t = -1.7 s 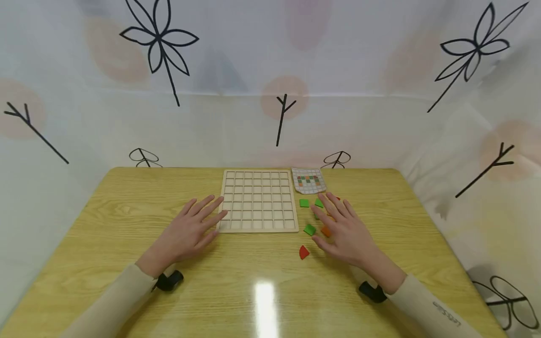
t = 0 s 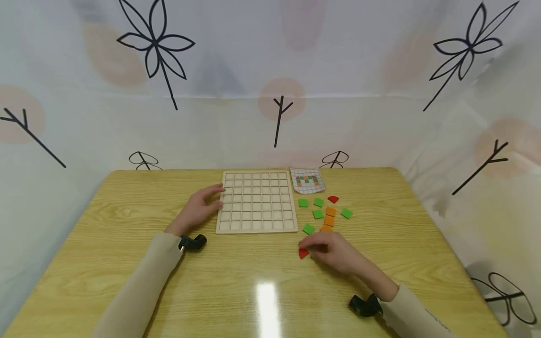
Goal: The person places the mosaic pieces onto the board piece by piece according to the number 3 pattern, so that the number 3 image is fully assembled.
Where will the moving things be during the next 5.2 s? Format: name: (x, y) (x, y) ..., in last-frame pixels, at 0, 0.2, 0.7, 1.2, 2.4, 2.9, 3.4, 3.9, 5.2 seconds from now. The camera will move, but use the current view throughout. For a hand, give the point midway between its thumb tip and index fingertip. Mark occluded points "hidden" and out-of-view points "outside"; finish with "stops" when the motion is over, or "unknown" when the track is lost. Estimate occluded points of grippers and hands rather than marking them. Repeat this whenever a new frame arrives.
red quarter-circle mosaic piece: (303, 253) (303, 253) (303, 254) (302, 253) (298, 224) (288, 196) (271, 185) stops
right hand: (312, 252) (312, 252) (311, 255) (311, 255) (303, 228) (293, 199) (278, 187) stops

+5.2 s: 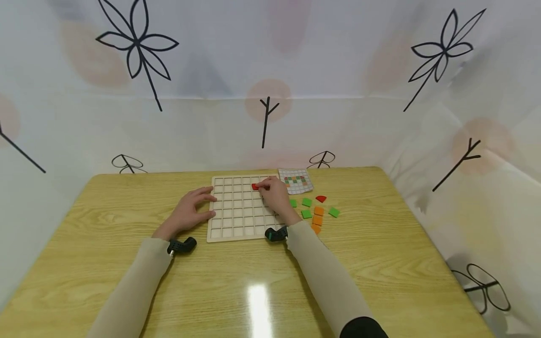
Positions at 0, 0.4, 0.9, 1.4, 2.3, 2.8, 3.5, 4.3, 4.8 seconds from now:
right hand: (264, 188) (264, 188) (264, 188) (263, 188) (263, 189) (269, 182) (291, 189) (315, 212) (312, 217)

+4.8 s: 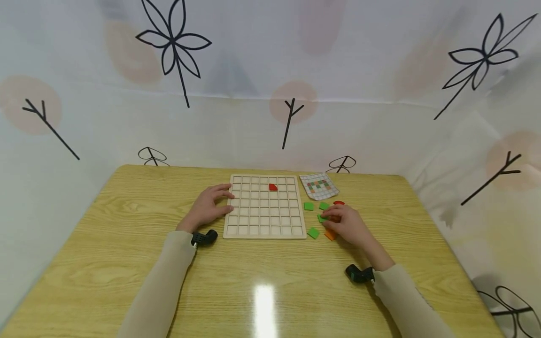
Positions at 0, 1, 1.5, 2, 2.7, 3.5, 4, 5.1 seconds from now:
green square mosaic piece: (323, 219) (324, 217) (320, 212) (308, 202) (288, 195) (271, 189) (267, 188) (264, 187)
right hand: (330, 221) (331, 219) (326, 214) (315, 204) (294, 196) (277, 190) (273, 189) (272, 189)

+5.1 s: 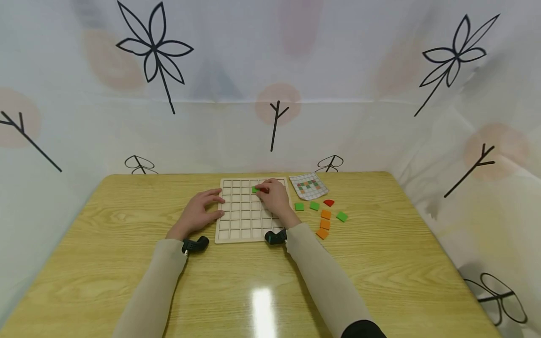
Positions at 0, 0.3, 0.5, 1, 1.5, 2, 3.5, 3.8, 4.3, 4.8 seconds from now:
right hand: (262, 191) (263, 191) (263, 191) (263, 191) (272, 189) (289, 190) (331, 216) (331, 217) (331, 217) (327, 210)

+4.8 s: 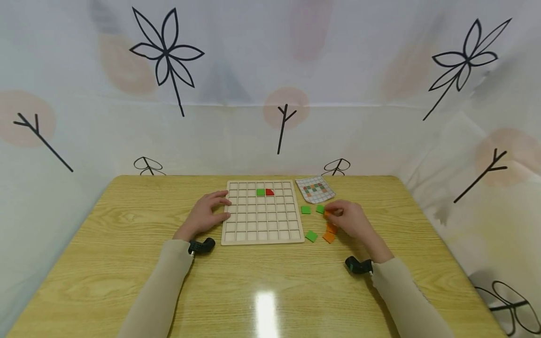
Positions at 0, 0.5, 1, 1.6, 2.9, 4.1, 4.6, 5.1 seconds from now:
orange square mosaic piece: (328, 213) (314, 207) (296, 203) (278, 195) (257, 194) (253, 194) stops
right hand: (334, 213) (318, 209) (301, 204) (283, 195) (262, 194) stops

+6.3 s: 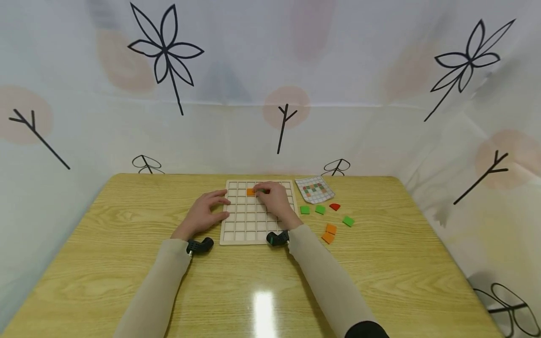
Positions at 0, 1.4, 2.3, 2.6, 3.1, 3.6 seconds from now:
right hand: (262, 191) (313, 198) (327, 214) stops

